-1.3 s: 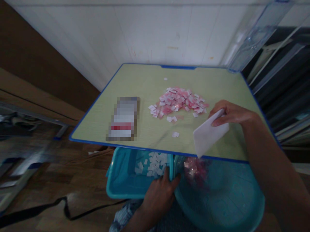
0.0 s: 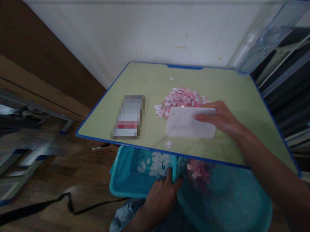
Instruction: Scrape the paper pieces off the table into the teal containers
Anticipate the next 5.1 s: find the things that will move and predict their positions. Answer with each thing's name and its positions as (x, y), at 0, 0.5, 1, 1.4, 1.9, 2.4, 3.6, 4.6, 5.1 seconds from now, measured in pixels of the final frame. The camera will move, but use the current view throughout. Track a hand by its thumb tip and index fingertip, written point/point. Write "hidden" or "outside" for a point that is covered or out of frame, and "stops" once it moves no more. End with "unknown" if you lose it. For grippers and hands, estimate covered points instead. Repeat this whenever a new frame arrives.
white plastic scraper: (191, 122) (184, 129) (182, 127) (209, 109) (208, 114) (208, 119) (199, 113) (205, 114) (211, 112)
small white paper piece: (169, 144) (158, 143) hidden hidden hidden hidden hidden hidden hidden
right hand: (195, 120)/(198, 121) (188, 124)/(190, 125) (189, 123)/(191, 125) (214, 107)/(217, 109) (211, 110)/(214, 113) (211, 115)/(212, 116) (202, 111)/(202, 111) (213, 115)/(209, 112) (216, 112)/(215, 112)

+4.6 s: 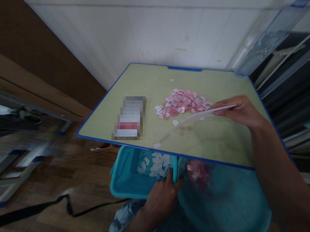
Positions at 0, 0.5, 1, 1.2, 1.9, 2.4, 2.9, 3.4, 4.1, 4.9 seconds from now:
white plastic scraper: (205, 115) (211, 113) (213, 113) (213, 109) (211, 109) (212, 110) (203, 119) (197, 122) (190, 132) (224, 117)
right hand: (214, 116)/(209, 113) (216, 113)/(215, 113) (217, 111)/(221, 114) (217, 107)/(223, 111) (215, 108)/(218, 112) (216, 108)/(220, 112) (209, 117)/(207, 117) (203, 121)/(201, 122) (198, 131)/(192, 128) (232, 119)/(227, 119)

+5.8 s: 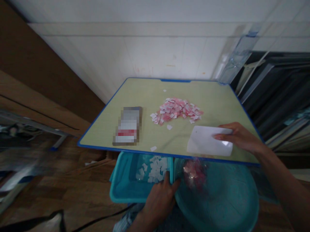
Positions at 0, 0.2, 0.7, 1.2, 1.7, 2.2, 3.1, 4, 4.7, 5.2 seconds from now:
white plastic scraper: (210, 141) (212, 145) (215, 149) (191, 113) (191, 122) (172, 134) (163, 142) (184, 115) (186, 116) (189, 116)
small white paper piece: (154, 148) (154, 148) (154, 148) (154, 148) (154, 148) (145, 148) hidden hidden hidden hidden
small white paper piece: (170, 127) (170, 127) (170, 127) (170, 127) (170, 137) (150, 151) hidden hidden hidden hidden
right hand: (215, 138)/(218, 141) (217, 142)/(220, 145) (221, 146)/(225, 150) (195, 111)/(199, 112) (191, 118)/(194, 120) (174, 129)/(175, 129) (167, 137)/(173, 140) (188, 114)/(188, 115) (190, 118)/(185, 118) (191, 118)/(185, 117)

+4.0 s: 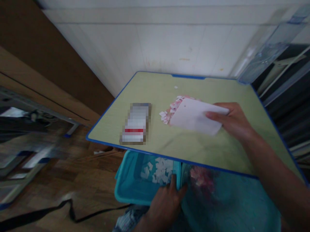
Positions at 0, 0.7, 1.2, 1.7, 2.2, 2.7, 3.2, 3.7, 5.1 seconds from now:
white plastic scraper: (199, 117) (201, 119) (205, 118) (186, 132) (200, 124) (199, 119) (204, 119) (203, 122) (209, 120)
right hand: (204, 116)/(203, 118) (206, 121)/(199, 121) (206, 121)/(199, 119) (199, 134)/(188, 136) (203, 125)/(195, 123) (205, 122)/(197, 120) (205, 121)/(199, 119) (206, 124)/(199, 123) (212, 122)/(208, 121)

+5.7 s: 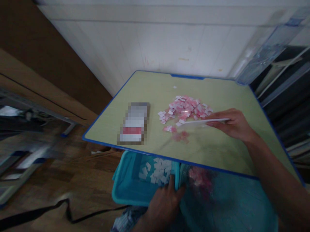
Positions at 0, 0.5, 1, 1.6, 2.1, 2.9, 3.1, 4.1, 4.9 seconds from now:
white plastic scraper: (204, 122) (201, 127) (200, 127) (205, 122) (200, 124) (189, 143) (192, 146) (229, 126) (233, 127)
bunch of pink paper pieces: (181, 136) (181, 138) (181, 139) (210, 148) stops
right hand: (206, 125)/(201, 124) (205, 128)/(200, 128) (203, 129)/(198, 127) (205, 125)/(199, 123) (205, 127)/(199, 126) (198, 141)/(190, 144) (201, 141)/(197, 147) (238, 130)/(233, 128) (242, 129)/(234, 129)

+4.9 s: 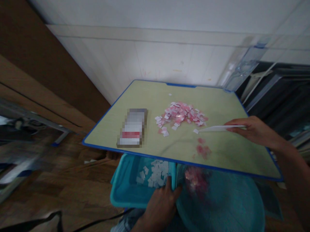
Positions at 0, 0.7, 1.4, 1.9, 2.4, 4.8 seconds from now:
white plastic scraper: (221, 128) (218, 127) (209, 146) (208, 142) (226, 152) hidden
bunch of pink paper pieces: (203, 149) (203, 149) (203, 149) (203, 149) (219, 166) hidden
right hand: (228, 129)/(223, 130) (225, 130)/(220, 131) (218, 143)/(208, 147) (221, 138)/(208, 142) (236, 146)/(226, 149) unknown

